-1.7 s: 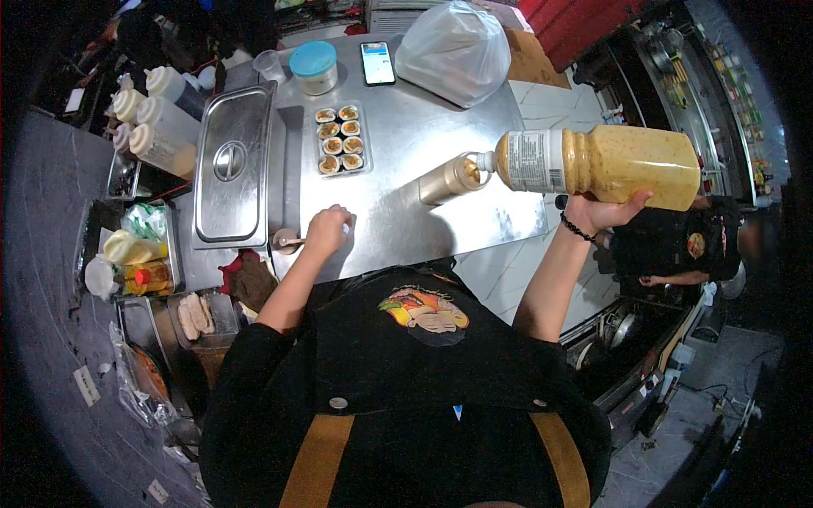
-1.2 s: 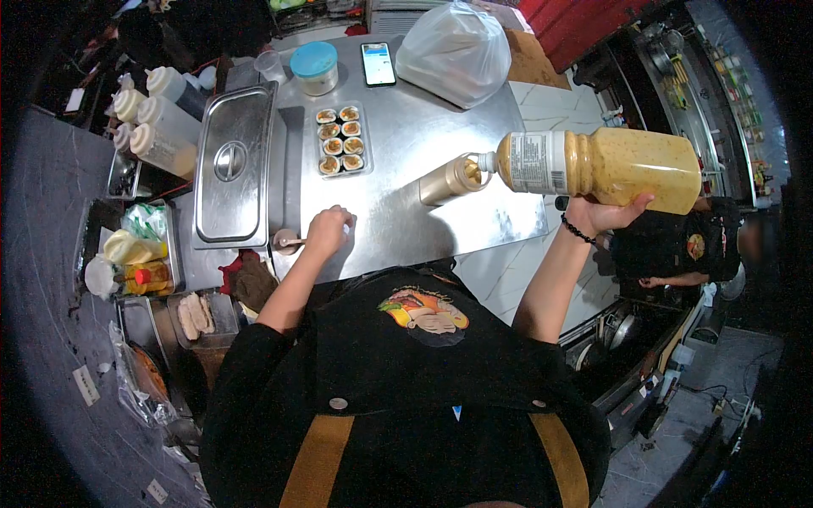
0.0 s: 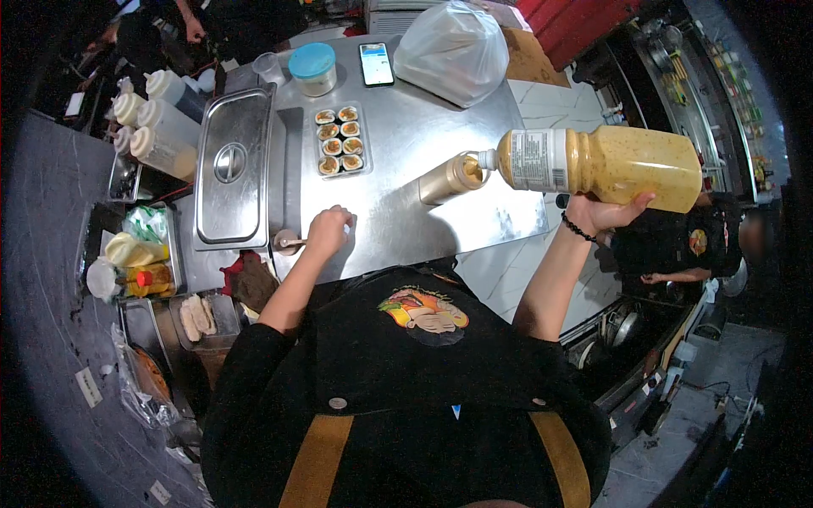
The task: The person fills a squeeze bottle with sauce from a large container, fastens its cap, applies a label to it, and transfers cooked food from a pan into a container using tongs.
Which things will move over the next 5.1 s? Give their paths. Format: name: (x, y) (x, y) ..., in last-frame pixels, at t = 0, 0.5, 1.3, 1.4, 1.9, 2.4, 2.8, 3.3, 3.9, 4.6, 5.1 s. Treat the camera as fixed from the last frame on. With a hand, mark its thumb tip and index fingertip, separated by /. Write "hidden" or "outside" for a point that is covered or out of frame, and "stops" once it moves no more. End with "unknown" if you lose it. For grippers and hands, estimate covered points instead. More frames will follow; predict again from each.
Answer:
large plastic bottle of yellow sauce: (594, 164) (597, 164) (590, 168) (589, 167) (589, 167) (590, 167) (592, 168) (580, 170) (547, 177) (529, 183) (542, 198)
small white screw cap: (347, 227) (347, 227) (347, 227) (347, 227) (347, 227) (347, 227) (347, 227) (347, 227) (349, 227) (355, 229) (481, 192)
left hand: (340, 227)/(349, 224) (343, 229)/(348, 224) (346, 233)/(348, 223) (346, 233)/(349, 223) (348, 234)/(348, 222) (348, 234)/(349, 221) (348, 235)/(348, 222) (345, 232)/(349, 223) (355, 232)/(354, 221) (361, 233)/(360, 221) (483, 201)/(493, 179)
right hand: (652, 194)/(644, 153) (657, 197)/(648, 155) (649, 197)/(639, 159) (648, 197)/(638, 160) (646, 197)/(637, 162) (647, 198)/(638, 164) (649, 199)/(641, 164) (638, 197)/(628, 166) (592, 200)/(576, 173) (567, 206)/(552, 181) (552, 211)/(537, 191)

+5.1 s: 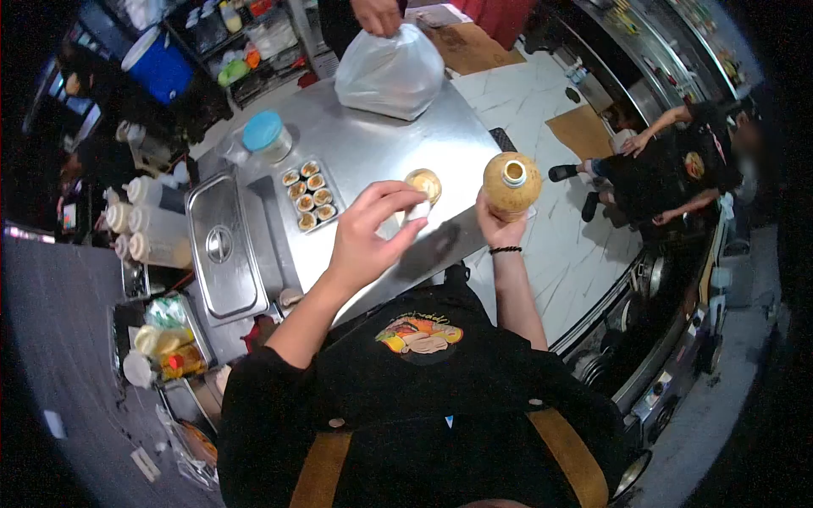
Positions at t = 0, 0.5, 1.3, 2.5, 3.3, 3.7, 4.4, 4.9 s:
large plastic bottle of yellow sauce: (511, 185) (494, 196) (502, 206) (523, 202) (572, 265) (593, 188) (424, 106) (424, 101)
beige nozzle cap with tether: (290, 298) (290, 298) (290, 298) (290, 298) (290, 298) (290, 298) (295, 305) (372, 217)
small white screw cap: (418, 211) (530, 166) hidden hidden hidden (639, 138) (445, 55) (435, 52)
left hand: (421, 219)/(421, 195) (523, 174)/(526, 156) (553, 179)/(547, 171) (551, 175)/(541, 166) (674, 265)/(692, 259) (611, 320)/(646, 299) (301, 303)/(276, 303) (393, 227)/(350, 194)
right hand: (524, 195)/(504, 180) (507, 204)/(480, 187) (492, 195)/(477, 203) (511, 212)/(524, 172) (572, 240)/(567, 184) (607, 174)/(573, 139) (414, 105)/(434, 69) (457, 167)/(473, 143)

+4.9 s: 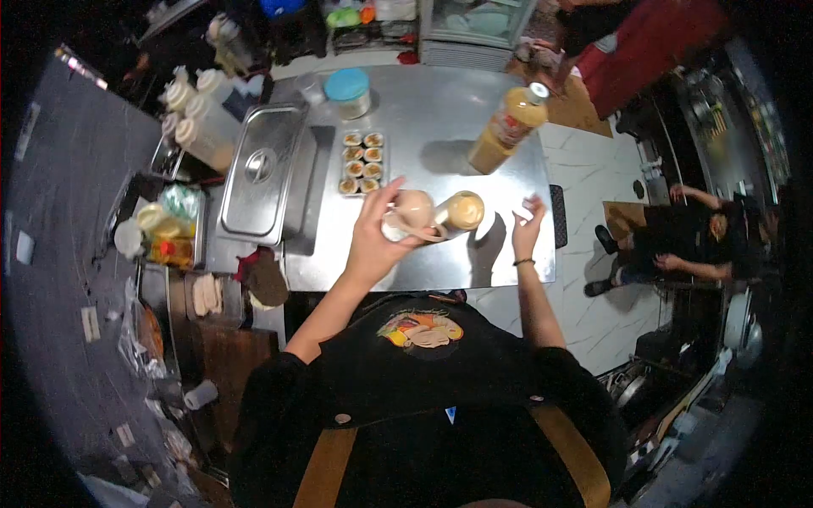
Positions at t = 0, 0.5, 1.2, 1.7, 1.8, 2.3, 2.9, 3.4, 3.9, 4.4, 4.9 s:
translucent squeeze bottle: (456, 216) (459, 226) (450, 236) (444, 232) (445, 234) (453, 248) (462, 234) (459, 215) (460, 235) (464, 251) (476, 250)
beige nozzle cap with tether: (413, 212) (476, 214) (469, 227) (469, 226) (467, 228) (473, 246) (485, 231) (470, 201) (474, 221) (474, 242) (495, 248)
left hand: (427, 231)/(404, 181) (482, 225)/(471, 191) (465, 225)/(471, 188) (434, 244)/(448, 201) (444, 249)/(447, 207) (461, 265)/(463, 223) (472, 250)/(461, 210) (469, 231)/(453, 194) (475, 250)/(455, 210) (481, 260)/(479, 235) (483, 267)/(481, 227)
right hand: (507, 204)/(532, 190) (440, 239)/(464, 204) (443, 250)/(461, 206) (470, 247)/(478, 196) (459, 241)/(463, 202) (466, 255)/(483, 229) (494, 249)/(524, 201) (468, 269)/(464, 250) (461, 228)/(482, 213) (457, 249)/(476, 238) (481, 246)/(503, 238)

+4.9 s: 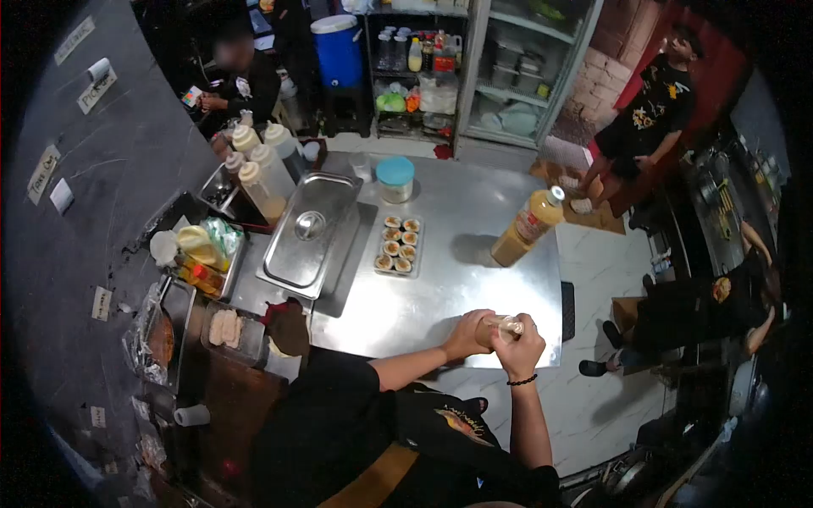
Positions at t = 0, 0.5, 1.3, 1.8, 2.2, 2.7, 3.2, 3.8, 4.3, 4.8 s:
large plastic bottle of yellow sauce: (527, 226) (527, 226) (527, 226) (527, 226) (527, 226) (527, 226) (527, 226) (526, 264) (569, 249) (402, 68)
translucent squeeze bottle: (490, 331) (624, 415) (681, 356) (692, 253) (667, 195) (579, 139) (483, 186) (481, 181) (481, 181) hidden
beige nozzle cap with tether: (509, 328) (677, 388) (722, 320) (710, 218) (679, 160) (597, 119) (488, 166) (491, 161) (491, 161) hidden
small white screw cap: (556, 194) (556, 194) (556, 194) (556, 194) (556, 194) (556, 194) (556, 194) (561, 233) (470, 101) (407, 37)
left hand: (496, 345)/(498, 310) (630, 426)/(648, 413) (690, 348)/(693, 359) (694, 237)/(705, 250) (672, 195)/(664, 188) (584, 140)/(568, 134) (482, 166)/(481, 182) (536, 242)/(576, 260) (566, 218)/(565, 241) (393, 67)/(380, 76)
right hand: (498, 323)/(517, 317) (679, 413)/(694, 367) (712, 325)/(718, 310) (714, 223)/(702, 208) (679, 168)/(660, 149) (595, 132)/(575, 101) (514, 114)/(496, 113) (473, 119)/(459, 126) (459, 101)/(447, 106) (431, 36)/(402, 27)

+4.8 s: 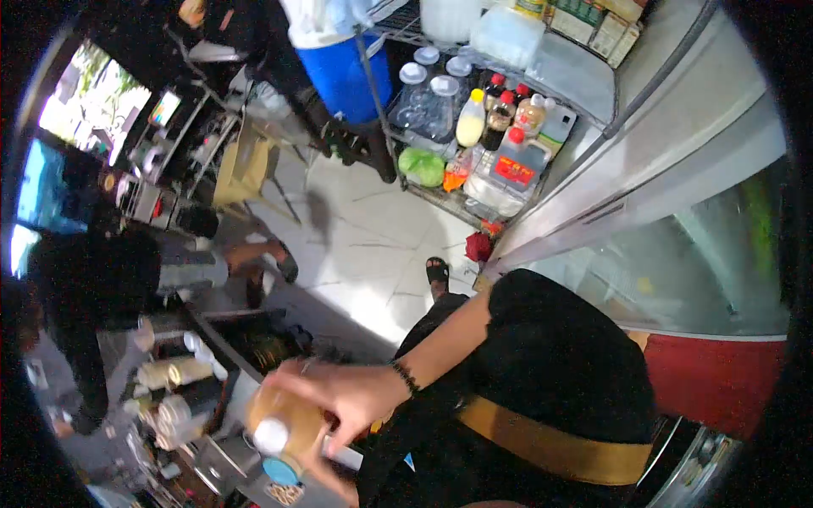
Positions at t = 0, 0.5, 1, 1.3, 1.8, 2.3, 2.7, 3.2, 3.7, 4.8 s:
large plastic bottle of yellow sauce: (287, 422) (521, 149) (566, 135) (557, 136) (553, 140) (563, 141) hidden hidden hidden hidden
small white screw cap: (271, 436) (543, 132) (566, 114) hidden hidden hidden hidden hidden hidden hidden
small white paper label: hidden hidden hidden hidden hidden hidden hidden hidden (246, 31) (170, 88)
left hand: (279, 401)/(270, 379) (490, 178)/(482, 123) (383, 234)/(380, 239) (355, 256)/(363, 267) (370, 242)/(377, 252) (363, 246)/(360, 254) (277, 206)/(279, 211) (240, 208)/(244, 220) (222, 203)/(222, 206) (176, 143)/(176, 147)
right hand: (338, 440)/(274, 376) (496, 172)/(551, 140) (546, 134)/(588, 134) (563, 128)/(580, 126) (565, 124)/(573, 125) (561, 139)/(576, 132) (366, 137)/(369, 123) (236, 113)/(233, 107) (245, 33)/(246, 29) (172, 88)/(173, 85)

